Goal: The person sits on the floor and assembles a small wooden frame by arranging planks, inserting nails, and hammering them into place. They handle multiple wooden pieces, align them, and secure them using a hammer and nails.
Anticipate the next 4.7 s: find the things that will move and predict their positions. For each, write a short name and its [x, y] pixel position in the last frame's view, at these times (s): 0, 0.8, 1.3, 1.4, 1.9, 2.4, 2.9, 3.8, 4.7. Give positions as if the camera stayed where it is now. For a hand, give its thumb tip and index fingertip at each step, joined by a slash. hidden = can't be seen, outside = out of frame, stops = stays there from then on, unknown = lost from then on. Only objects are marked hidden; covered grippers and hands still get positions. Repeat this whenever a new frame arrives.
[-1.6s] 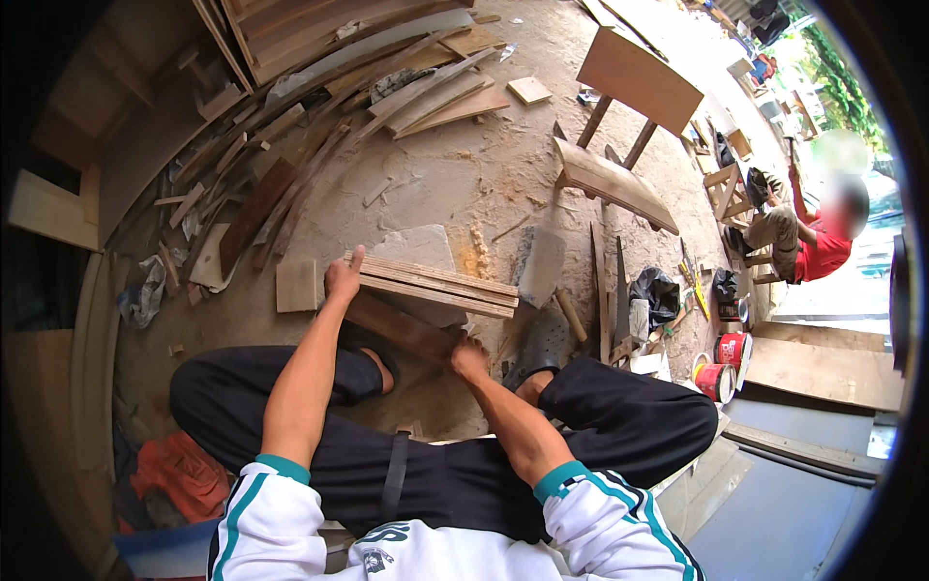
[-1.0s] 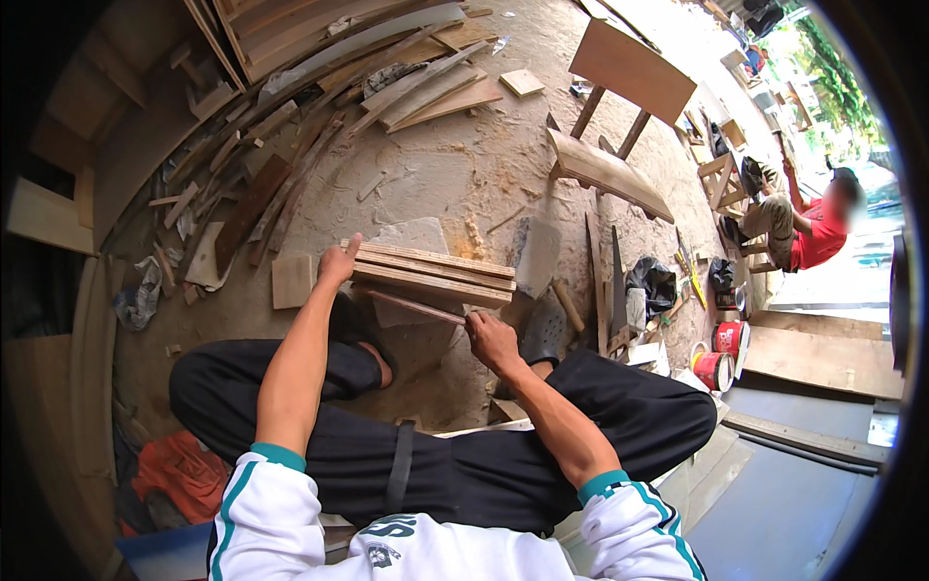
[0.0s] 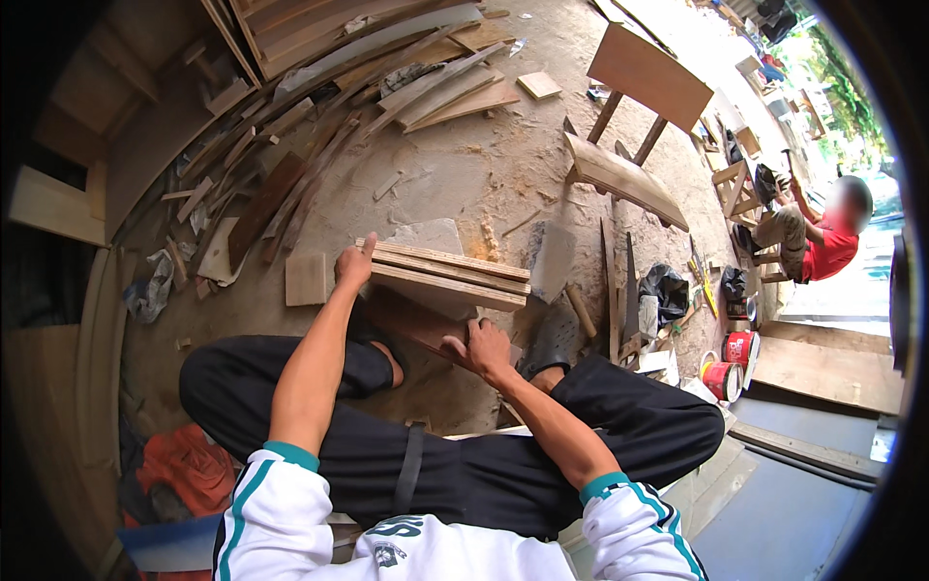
stack of light wooden planks: [447, 276] [445, 274] [442, 277] [442, 274] [433, 279] [511, 191] [521, 192] [477, 179] [411, 220]
dark brown wooden plank: [418, 324] [432, 294] [435, 290] [436, 285] [429, 290] [498, 207] [506, 210] [465, 205] [413, 246]
pale gray square slab: [428, 243] [428, 243] [428, 243] [428, 243] [428, 243] [428, 243] [431, 255] [311, 256] [244, 351]
left hand: [376, 234]/[361, 258] [380, 239]/[364, 258] [380, 250]/[371, 261] [377, 248]/[372, 257] [372, 243]/[371, 254] [418, 262]/[376, 243] [446, 258]/[421, 226] [300, 242]/[267, 264] [232, 329]/[245, 343]
right hand: [446, 341]/[472, 326] [458, 305]/[467, 298] [464, 305]/[468, 289] [463, 302]/[464, 277] [469, 299]/[463, 260] [536, 236]/[557, 202] [535, 241]/[563, 204] [496, 227]/[523, 185] [434, 255]/[445, 214]

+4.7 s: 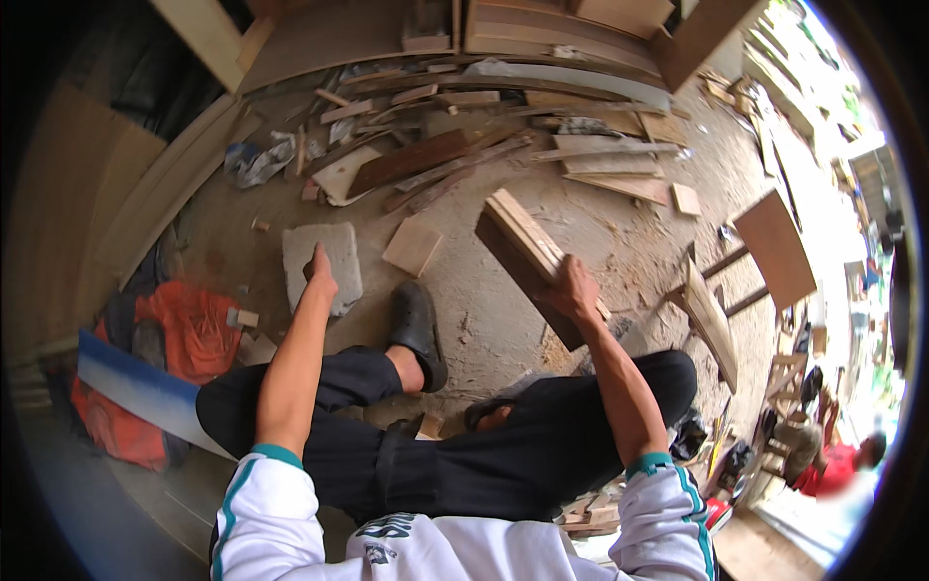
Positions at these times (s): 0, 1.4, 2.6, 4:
stack of light wooden planks: [537, 254] [533, 296] [527, 297] [535, 291]
pale gray square slab: [322, 269] [346, 240] hidden hidden
wooden frame of two long rails and a crossbar: [530, 148] [530, 148] [600, 129] [616, 154]
left hand: [319, 241]/[321, 259] [504, 298]/[540, 267] [569, 127]/[563, 107] [577, 155]/[570, 190]
right hand: [538, 295]/[566, 267] [545, 312]/[550, 296] [535, 332]/[555, 306] [540, 329]/[562, 299]

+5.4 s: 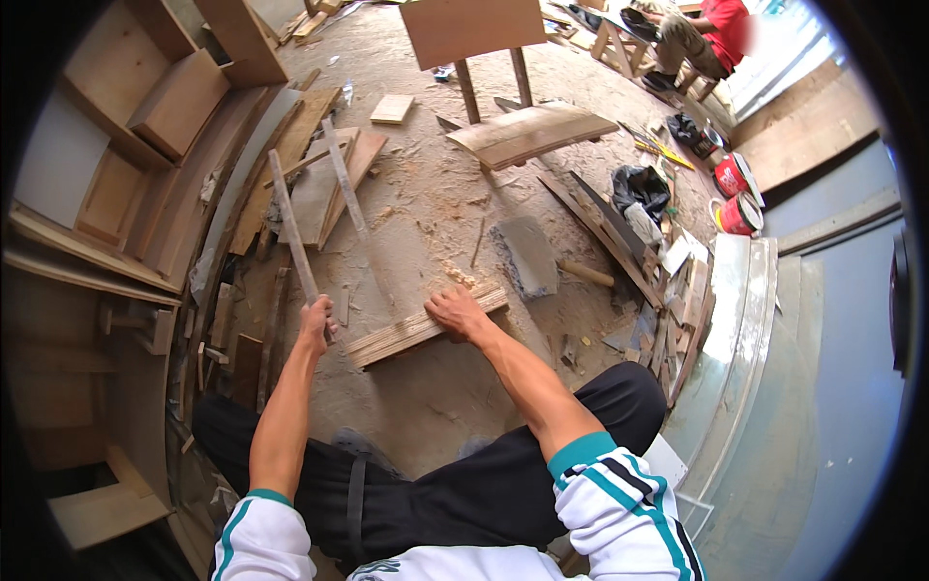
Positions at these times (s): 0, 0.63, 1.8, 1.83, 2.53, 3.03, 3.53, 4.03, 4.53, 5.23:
stack of light wooden planks: [421, 327] [563, 317] [302, 323] [300, 325] [274, 297] [256, 298] stops
dark brown wooden plank: hidden [560, 341] [298, 336] [297, 337] [273, 306] [252, 307] stops
wooden frame of two long rails and a crossbar: [328, 232] [350, 246] [391, 273] [391, 273] [391, 273] [400, 278] [404, 305] [420, 343] [416, 347] [423, 343]
left hand: [329, 300]/[327, 301] [351, 328]/[348, 324] [291, 319]/[310, 319] [289, 322]/[308, 322] [258, 282]/[265, 306] [291, 291]/[266, 286] [389, 326]/[370, 309] [397, 361]/[380, 339] [409, 363]/[392, 344] [397, 340]/[378, 307]
right hand: [447, 325]/[433, 307] [598, 338]/[587, 301] [303, 339]/[317, 324] [304, 338]/[319, 324] [455, 317]/[480, 293] [446, 315]/[461, 304] [458, 343]/[471, 330] [473, 384]/[492, 370] [466, 385]/[486, 379] [452, 332]/[474, 308]

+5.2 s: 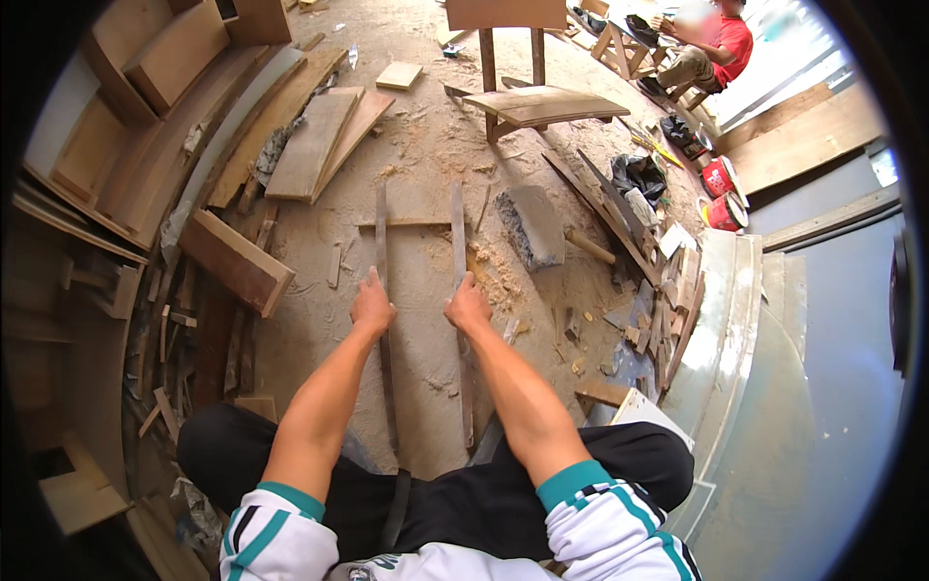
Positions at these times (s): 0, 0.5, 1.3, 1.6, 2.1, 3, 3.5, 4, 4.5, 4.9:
wooden frame of two long rails and a crossbar: [422, 308] [422, 311] [425, 310] [426, 313] [423, 313] [422, 314] [422, 314] [458, 218] [630, 209] [635, 246]
left hand: [389, 308]/[369, 271] [382, 315]/[367, 272] [277, 260]/[227, 274] [276, 270]/[233, 296] [269, 263]/[231, 300] [304, 290]/[273, 294] [397, 319]/[377, 311] [405, 221]/[404, 233] [582, 189]/[560, 186] [601, 235]/[589, 243]
right hand: [449, 302]/[473, 278] [445, 313]/[467, 278] [457, 313]/[479, 280] [457, 313]/[479, 282] [453, 315]/[478, 290] [453, 314]/[476, 296] [453, 318]/[469, 297] [501, 204]/[505, 172] [640, 172]/[652, 178] [646, 231]/[658, 234]

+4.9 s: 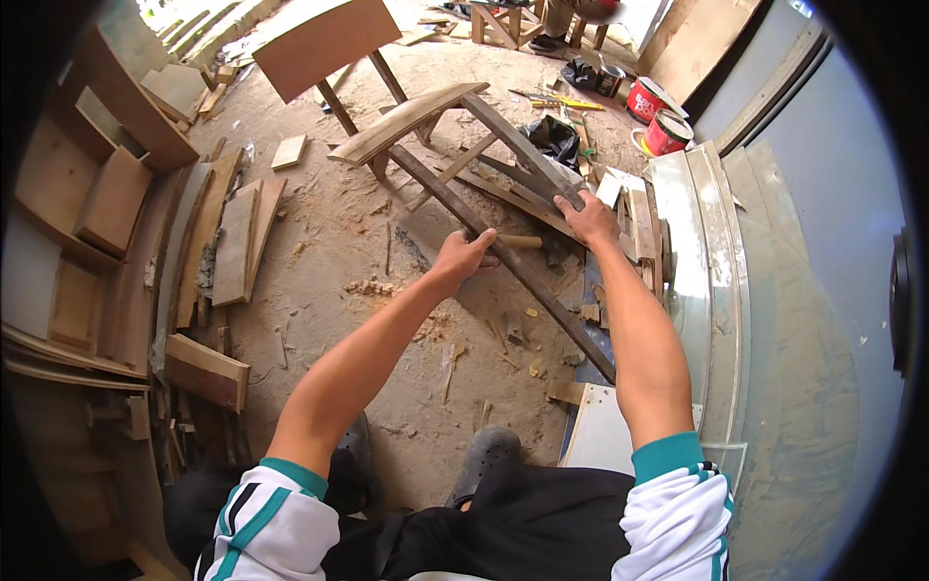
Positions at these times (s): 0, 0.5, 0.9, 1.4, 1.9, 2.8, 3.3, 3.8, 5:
wooden frame of two long rails and a crossbar: [528, 225] [528, 222] [523, 214] [525, 218] [511, 223] [522, 222] [530, 208] stops
left hand: [493, 229]/[490, 241] [496, 219]/[494, 231] [494, 215]/[490, 228] [490, 221]/[485, 233] [475, 222]/[466, 234] [479, 214]/[472, 225] [483, 202]/[482, 216] stops
right hand: [554, 199]/[578, 194] [551, 194]/[574, 193] [542, 188]/[560, 186] [545, 193]/[562, 190] [544, 194]/[563, 189] [542, 189]/[559, 186] [548, 175]/[566, 173] stops

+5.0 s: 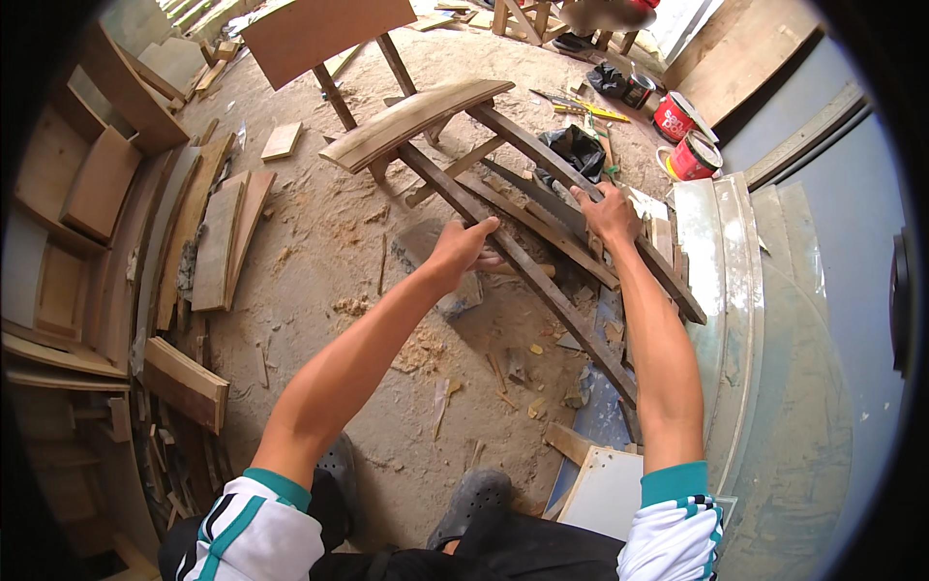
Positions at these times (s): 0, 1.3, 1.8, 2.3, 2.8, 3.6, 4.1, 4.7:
wooden frame of two long rails and a crossbar: [552, 229] [545, 228] [545, 241] [554, 212] [271, 274] [346, 384] [349, 395] [345, 393]
left hand: [494, 220]/[493, 233] [494, 212]/[489, 226] [484, 215]/[486, 233] [467, 190]/[467, 204] [194, 238]/[210, 253] [321, 364]/[301, 348] [287, 358]/[270, 346] [214, 390]/[182, 408]
right hand: [574, 191]/[592, 193] [582, 201]/[594, 189] [586, 211]/[598, 199] [589, 181]/[601, 166] [323, 235]/[332, 219] [381, 367]/[399, 354] [379, 374]/[401, 343] [369, 366]/[378, 329]

